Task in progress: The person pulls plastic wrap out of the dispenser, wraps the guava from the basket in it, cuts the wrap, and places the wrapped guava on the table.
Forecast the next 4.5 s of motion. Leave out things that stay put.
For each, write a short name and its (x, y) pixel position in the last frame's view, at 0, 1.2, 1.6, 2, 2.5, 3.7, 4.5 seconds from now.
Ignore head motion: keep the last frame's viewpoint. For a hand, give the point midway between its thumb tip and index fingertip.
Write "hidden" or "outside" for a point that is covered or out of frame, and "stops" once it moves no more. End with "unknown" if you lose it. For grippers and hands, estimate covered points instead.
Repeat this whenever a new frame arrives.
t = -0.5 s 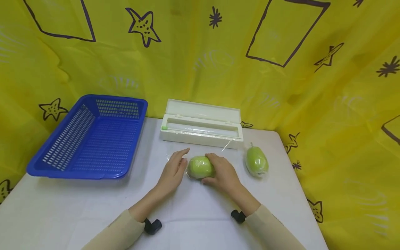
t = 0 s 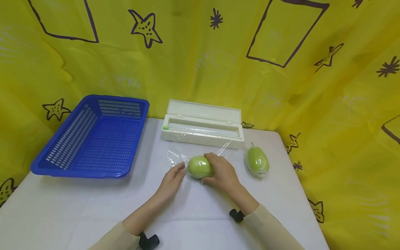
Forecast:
green guava: (201, 167) (203, 163) (203, 160) (204, 160) (201, 161) (200, 157) (199, 153)
left hand: (187, 168) (197, 151) (203, 157) (205, 157) (207, 159) (204, 151) (202, 153)
right hand: (206, 169) (205, 165) (205, 162) (205, 162) (203, 164) (204, 160) (204, 154)

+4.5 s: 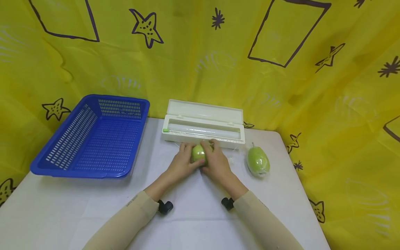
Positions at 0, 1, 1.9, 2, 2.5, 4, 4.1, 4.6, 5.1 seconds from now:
green guava: (199, 153) (200, 148) (206, 147) stops
clear plastic wrap sheet: (201, 148) (196, 147) (206, 144) (207, 144) (208, 147) stops
left hand: (203, 153) (192, 154) (210, 145) stops
right hand: (204, 155) (204, 151) (211, 148) (216, 148) (219, 157) (231, 151) (229, 150) (220, 147) (219, 147)

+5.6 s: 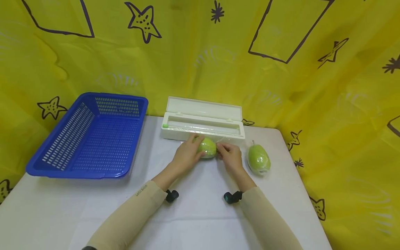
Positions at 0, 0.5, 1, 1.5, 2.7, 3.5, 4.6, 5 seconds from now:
clear plastic wrap sheet: (208, 146) (209, 146) (209, 146) (209, 146) (202, 142) (197, 144) (204, 142) (204, 143)
left hand: (208, 145) (208, 144) (208, 144) (208, 144) (200, 141) (185, 151) (205, 146) (204, 148)
right hand: (219, 145) (226, 145) (221, 148) (221, 148) (205, 149) (205, 149) (205, 145) (208, 147)

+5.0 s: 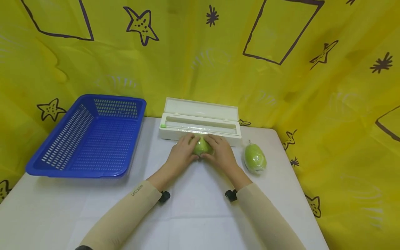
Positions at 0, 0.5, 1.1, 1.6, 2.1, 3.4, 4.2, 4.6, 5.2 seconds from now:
green guava: (201, 147) (199, 142) (198, 145) (198, 143) (197, 146) (190, 147) stops
clear plastic wrap sheet: (201, 142) (199, 140) (199, 141) (198, 140) (198, 142) (184, 146) stops
left hand: (202, 147) (201, 144) (199, 145) (199, 145) (198, 146) (158, 134) (165, 128) stops
right hand: (205, 147) (206, 147) (205, 146) (205, 147) (205, 148) (214, 143) (179, 126) (166, 124) (166, 125)

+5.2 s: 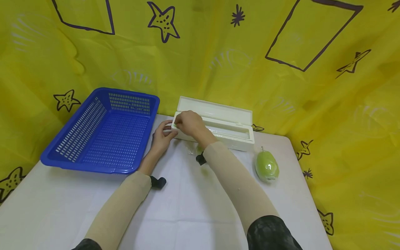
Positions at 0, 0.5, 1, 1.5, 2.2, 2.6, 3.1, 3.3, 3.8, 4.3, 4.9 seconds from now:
small green slide cutter: (176, 125) (184, 126) hidden hidden hidden hidden hidden hidden hidden hidden hidden
right hand: (179, 125) (186, 126) (192, 127) (194, 128) (193, 129) (193, 129) (196, 130) (200, 130) (248, 139) (259, 144) (246, 138)

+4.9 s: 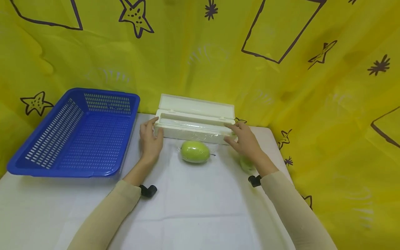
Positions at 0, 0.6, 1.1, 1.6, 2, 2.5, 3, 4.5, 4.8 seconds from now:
clear plastic wrap sheet: (196, 147) (198, 152) (198, 154) (198, 154) (200, 149) (199, 146) (195, 146) stops
left hand: (164, 123) (201, 141) (200, 148) (196, 147) (202, 143) (200, 140) (200, 144) (201, 148) (200, 148)
right hand: (228, 131) (221, 141) (216, 152) (205, 166) (202, 167) (193, 182) (211, 146) (202, 149) (202, 146)

